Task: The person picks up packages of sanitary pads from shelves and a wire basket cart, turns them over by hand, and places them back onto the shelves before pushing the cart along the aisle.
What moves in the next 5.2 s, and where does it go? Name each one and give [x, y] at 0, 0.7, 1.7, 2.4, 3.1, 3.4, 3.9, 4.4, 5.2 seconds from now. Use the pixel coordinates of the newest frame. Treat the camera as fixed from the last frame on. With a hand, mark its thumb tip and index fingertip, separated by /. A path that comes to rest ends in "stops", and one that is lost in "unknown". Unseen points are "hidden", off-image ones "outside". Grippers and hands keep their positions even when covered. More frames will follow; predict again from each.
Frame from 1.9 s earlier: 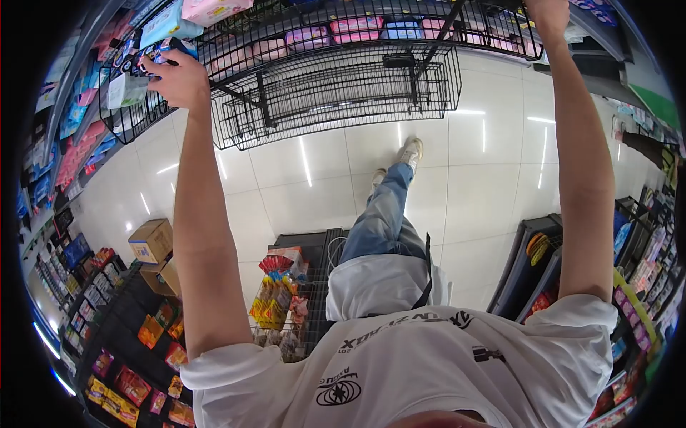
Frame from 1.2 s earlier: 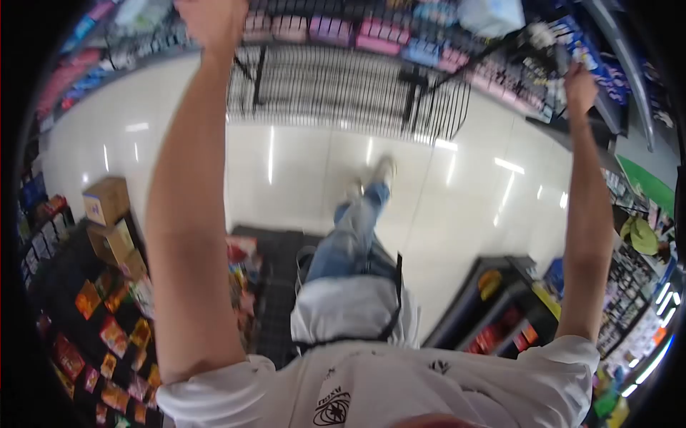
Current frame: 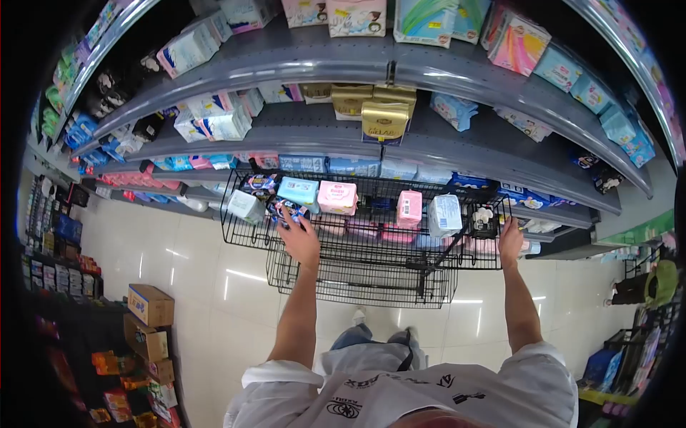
pale blue-white sanitary pad pack with pink ring logo: [445, 215] [445, 215] [445, 211] [429, 236] [414, 240] [413, 234] [407, 277] [520, 317] [522, 336]
left hand: [301, 217]/[283, 206] [321, 250]/[302, 236] [349, 367]/[346, 360] [331, 382]/[329, 379] [320, 341]/[320, 335] [320, 329]/[320, 323] [349, 311]/[350, 296] [506, 335]/[503, 324] [504, 355]/[501, 327]
right hand: [510, 217]/[510, 223] [508, 221]/[508, 223] [432, 241]/[437, 211] [451, 235]/[449, 228] [439, 246]/[440, 241] [412, 238]/[425, 233] [430, 288]/[416, 277] [538, 345]/[540, 317] [533, 380]/[554, 345]

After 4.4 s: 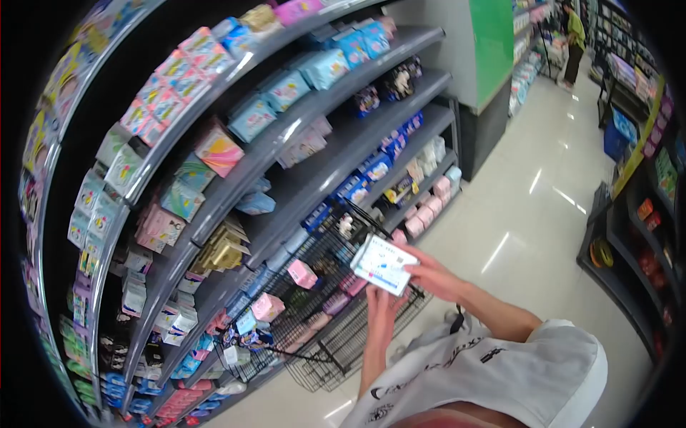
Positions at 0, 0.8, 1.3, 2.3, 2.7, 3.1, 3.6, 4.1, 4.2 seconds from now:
pale blue-white sanitary pad pack with pink ring logo: [384, 264] [379, 277] [332, 355] [340, 327] [411, 270] [423, 260] [374, 321] [317, 385] [311, 384]
left hand: [380, 287]/[382, 280] [377, 303]/[381, 284] [327, 368]/[344, 347] [344, 346]/[351, 330] [416, 287]/[415, 281] [428, 276]/[424, 272] [381, 338]/[382, 326] [321, 391]/[321, 378] [316, 390]/[317, 378]
right hand: [404, 268]/[393, 248] [422, 296]/[402, 257] [340, 371]/[302, 340] [324, 331]/[317, 315] [401, 259]/[396, 250] [412, 248]/[409, 240] [359, 316]/[354, 303] [309, 391]/[293, 373] [302, 390]/[287, 374]

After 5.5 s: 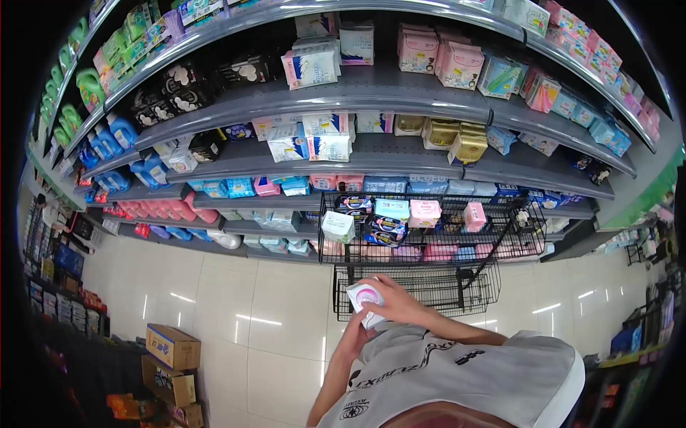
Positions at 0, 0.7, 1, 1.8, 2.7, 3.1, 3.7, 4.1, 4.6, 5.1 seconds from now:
pale blue-white sanitary pad pack with pink ring logo: [367, 302] [404, 278] [438, 263] [407, 252] [400, 265] [399, 271] [388, 272] [382, 262] [394, 255] [401, 252]
left hand: [364, 306]/[373, 306] [402, 282]/[408, 286] [435, 268]/[439, 272] [404, 262]/[407, 265] [398, 274]/[399, 272] [398, 280]/[398, 279] [388, 281]/[392, 281] [382, 271]/[386, 272] [392, 264]/[394, 265] [398, 260]/[400, 263]
right hand: [366, 305]/[363, 283] [403, 279]/[399, 259] [439, 259]/[434, 242] [409, 247]/[408, 231] [399, 263]/[402, 243] [399, 270]/[399, 251] [390, 269]/[386, 251] [381, 261]/[378, 243] [393, 252]/[393, 234] [401, 248]/[401, 232]

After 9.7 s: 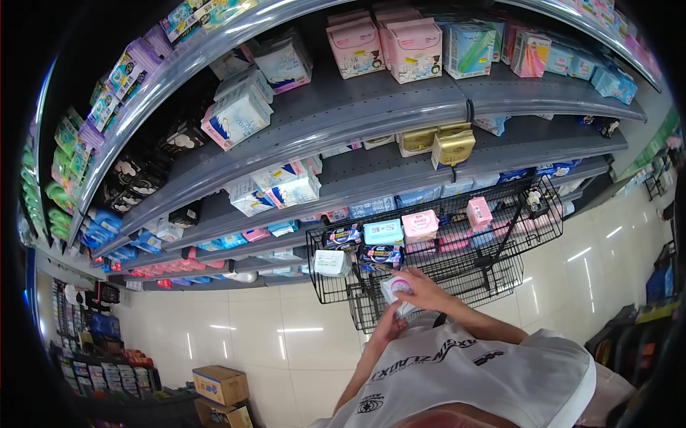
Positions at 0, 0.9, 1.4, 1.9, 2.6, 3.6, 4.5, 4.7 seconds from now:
pale blue-white sanitary pad pack with pink ring logo: [398, 294] [394, 293] [395, 293] [398, 294] [399, 298] [383, 317] [415, 329] [448, 333]
left hand: [399, 301]/[401, 300] [392, 301]/[399, 299] [393, 301]/[398, 302] [394, 302]/[400, 303] [397, 305]/[401, 305] [380, 325]/[387, 324] [411, 334]/[416, 335] [443, 338]/[446, 339]
right hand: [397, 295]/[395, 274] [504, 389]/[459, 398] [568, 411]/[555, 413] [576, 401]/[568, 398] [574, 423]/[562, 427] outside unknown

